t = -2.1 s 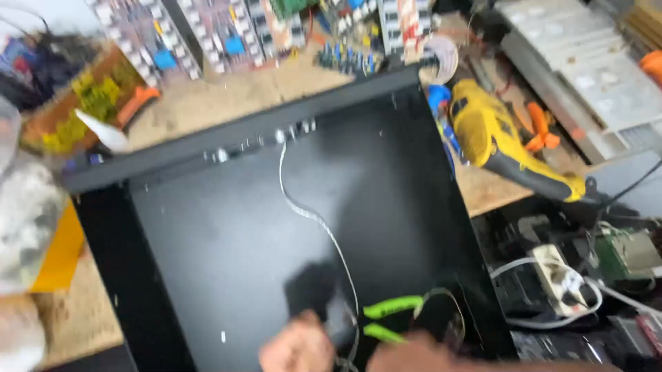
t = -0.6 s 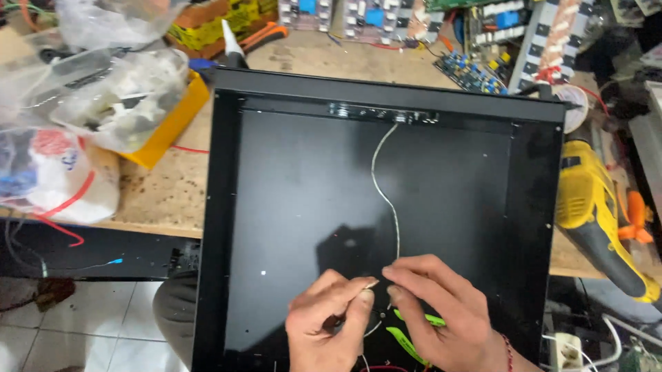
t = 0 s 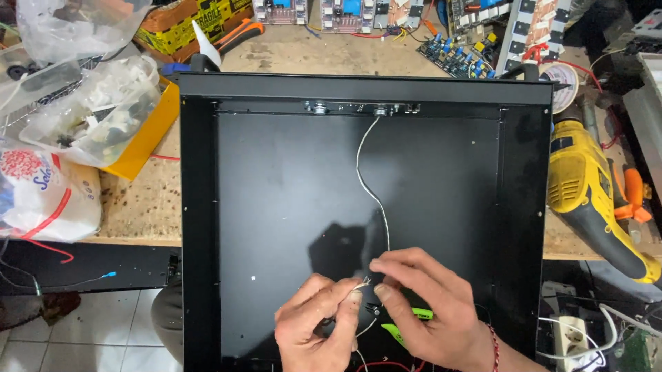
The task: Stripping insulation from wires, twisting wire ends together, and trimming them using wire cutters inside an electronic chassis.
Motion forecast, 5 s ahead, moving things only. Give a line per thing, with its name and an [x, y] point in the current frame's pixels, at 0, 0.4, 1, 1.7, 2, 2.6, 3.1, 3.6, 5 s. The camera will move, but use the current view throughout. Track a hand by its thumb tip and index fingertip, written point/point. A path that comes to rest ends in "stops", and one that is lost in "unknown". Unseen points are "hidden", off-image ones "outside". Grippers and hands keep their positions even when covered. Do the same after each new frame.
long white cable: [385, 219] [388, 219] [392, 220] [392, 221] [392, 220] [395, 224] [393, 226] [392, 224] [407, 229]
left hand: [359, 292]/[365, 285] [367, 295]/[374, 288] [369, 294]/[380, 290] [360, 290]/[378, 294] [362, 292]/[378, 294] [367, 292]/[372, 307] [369, 298]/[371, 311] [348, 287]/[358, 291] [326, 283]/[340, 287]
right hand: [383, 285]/[376, 269] [386, 283]/[378, 284] [389, 281]/[379, 275] [394, 281]/[381, 270] [392, 284]/[385, 274] [380, 289]/[379, 283] [385, 295]/[378, 309] [378, 313]/[405, 300] [396, 349]/[376, 346]

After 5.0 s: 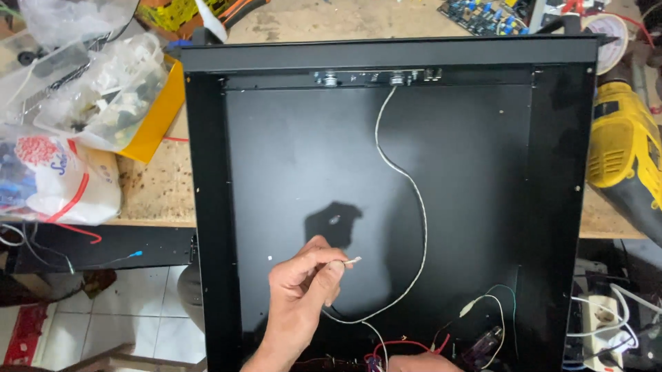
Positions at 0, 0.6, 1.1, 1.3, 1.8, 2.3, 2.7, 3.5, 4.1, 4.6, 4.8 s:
long white cable: [423, 210] [412, 209] [413, 205] [415, 203] [419, 206] [424, 208] [424, 206] [422, 208] [417, 211] [398, 210] [380, 203]
green-handled wire cutters: hidden [410, 301] [411, 290] [410, 289] [407, 289] [412, 291] [412, 295] [404, 303] [405, 316] stops
left hand: [339, 266]/[353, 270] [345, 281]/[363, 282] [347, 279]/[364, 273] [348, 281]/[361, 270] [352, 282]/[365, 279] [353, 287]/[373, 275] [355, 288]/[373, 270] [347, 271]/[363, 264] [345, 284]/[360, 283] [237, 291]/[247, 291] [235, 283]/[249, 267]
right hand: [412, 332]/[391, 328] [393, 322]/[427, 305] [400, 304]/[432, 296] [398, 301]/[432, 295] [393, 304]/[429, 290] [396, 306]/[441, 302] [397, 307]/[430, 306] [397, 325]/[410, 303] [358, 274]/[361, 293] outside [177, 227]/[169, 215]

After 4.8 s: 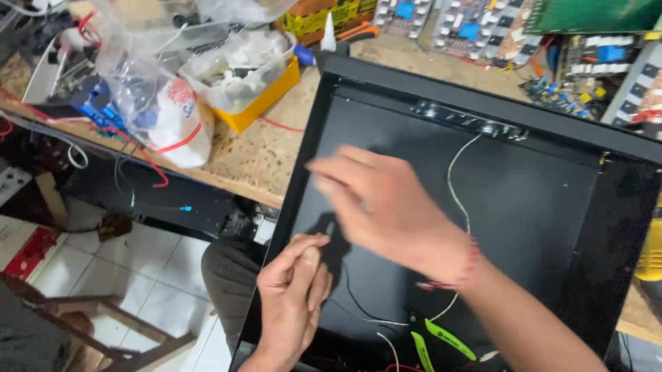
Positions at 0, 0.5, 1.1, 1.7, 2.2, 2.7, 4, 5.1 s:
left hand: [315, 250]/[330, 241] [347, 256]/[359, 247] [359, 256]/[368, 259] [352, 251]/[363, 258] [372, 266]/[381, 282] [372, 260]/[381, 272] [386, 275]/[395, 273] [389, 273]/[401, 277]
right hand: [323, 181]/[308, 171] [369, 234]/[358, 239] [376, 239]/[378, 249] [380, 242]/[375, 238] [386, 269]/[392, 279] [404, 249]/[397, 273] [402, 269]/[401, 278] [412, 264]/[389, 253]

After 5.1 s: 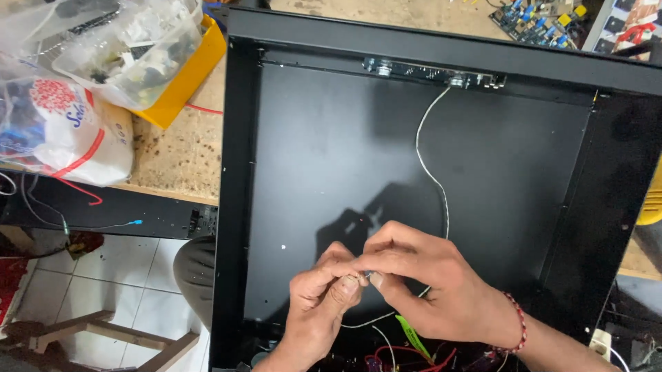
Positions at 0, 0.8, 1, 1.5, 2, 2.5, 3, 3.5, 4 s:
long white cable: [447, 212] [444, 222] [447, 232] [454, 245] [449, 245] [445, 241] [449, 248] [451, 247] [444, 244]
left hand: [354, 280]/[369, 281] [357, 277]/[369, 282] [374, 292]/[384, 302] [415, 315]/[423, 329] [414, 302]/[426, 307] [412, 293]/[413, 310] [410, 305]/[400, 328] [422, 308]/[424, 320] [406, 317]/[400, 335]
right hand: [377, 270]/[345, 264] [381, 274]/[358, 264] [400, 296]/[387, 286] [428, 319]/[424, 313] [435, 313]/[435, 301] [448, 300]/[439, 292] [434, 320]/[425, 315] [429, 324]/[430, 330] [426, 318]/[427, 330]

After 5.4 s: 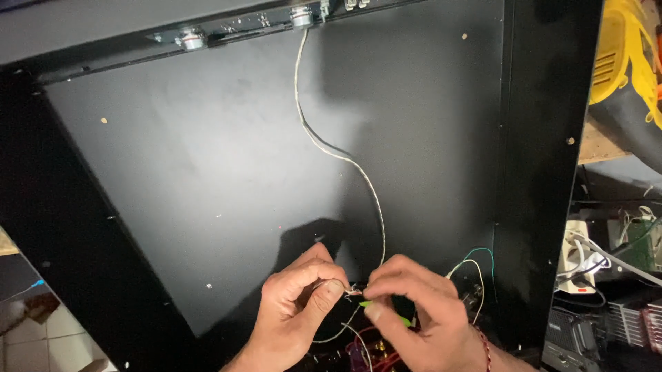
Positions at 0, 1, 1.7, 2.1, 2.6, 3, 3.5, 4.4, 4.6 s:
left hand: [338, 282]/[348, 294] [353, 296]/[365, 305] [347, 284]/[357, 294] [347, 283]/[356, 295] [354, 294]/[365, 290] [352, 287]/[358, 289] [348, 286]/[359, 283] [363, 312]/[357, 340] [363, 314]/[350, 342]
right hand: [367, 301]/[365, 295] [370, 302]/[365, 302] [380, 288]/[372, 279] [369, 292]/[365, 279] [371, 288]/[373, 289] [370, 291]/[370, 297] [380, 280]/[370, 269] [378, 320]/[382, 324] [376, 310]/[382, 318]

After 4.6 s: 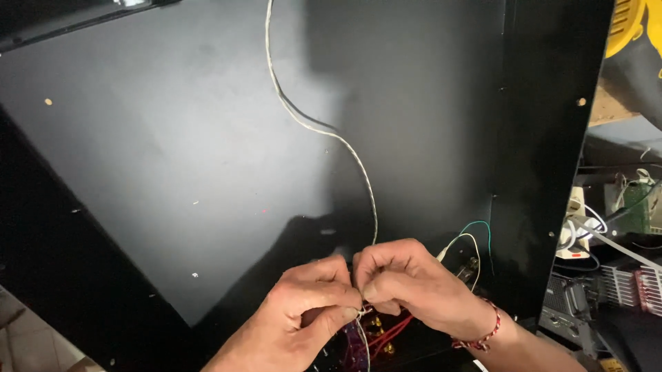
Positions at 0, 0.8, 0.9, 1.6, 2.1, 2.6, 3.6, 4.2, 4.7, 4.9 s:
left hand: [353, 300]/[340, 329] [348, 286]/[354, 301] [348, 284]/[352, 294] [339, 273]/[344, 269] [340, 274]/[350, 269] [340, 275]/[351, 271] [341, 272]/[353, 281] [354, 279]/[360, 287] [358, 287]/[360, 304] [356, 288]/[359, 306]
right hand: [368, 293]/[374, 300] [355, 282]/[355, 292] [356, 278]/[362, 288] [350, 283]/[350, 295] [366, 266]/[355, 256] [359, 269]/[351, 262] [358, 269]/[357, 267] [365, 282]/[376, 291] [370, 285]/[373, 291] [361, 273]/[369, 286]

